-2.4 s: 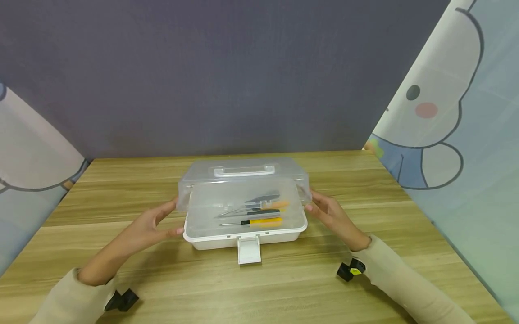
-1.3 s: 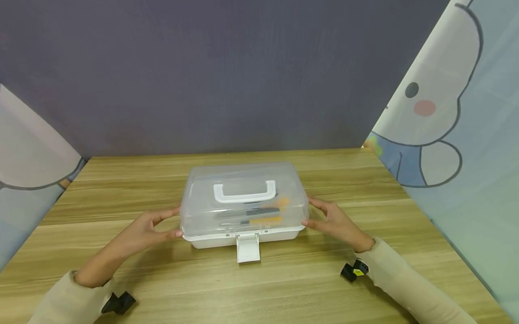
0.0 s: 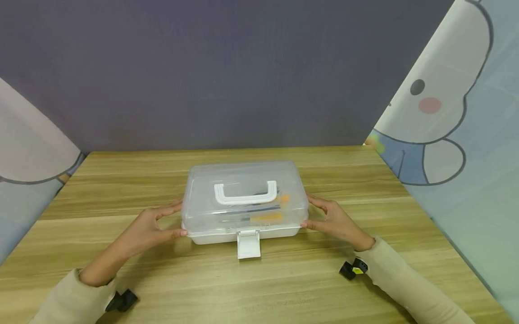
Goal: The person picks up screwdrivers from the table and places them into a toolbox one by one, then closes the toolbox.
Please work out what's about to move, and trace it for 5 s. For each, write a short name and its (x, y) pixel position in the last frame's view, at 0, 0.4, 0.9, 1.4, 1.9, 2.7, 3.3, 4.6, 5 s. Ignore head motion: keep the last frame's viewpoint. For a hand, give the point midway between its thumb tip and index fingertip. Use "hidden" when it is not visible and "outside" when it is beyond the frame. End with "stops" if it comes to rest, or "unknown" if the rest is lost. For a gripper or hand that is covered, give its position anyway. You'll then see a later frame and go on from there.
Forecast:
right hand: (303, 212) (303, 210) (308, 208) (291, 239) (273, 263) (263, 264) (262, 265) (259, 251) (259, 249)

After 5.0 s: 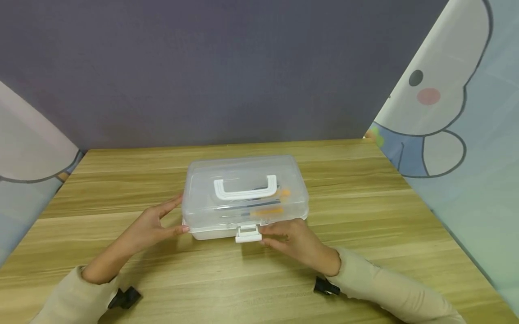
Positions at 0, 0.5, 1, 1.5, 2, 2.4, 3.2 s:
right hand: (259, 244) (257, 240) (256, 237) (256, 240) (256, 239) (257, 240) (250, 228)

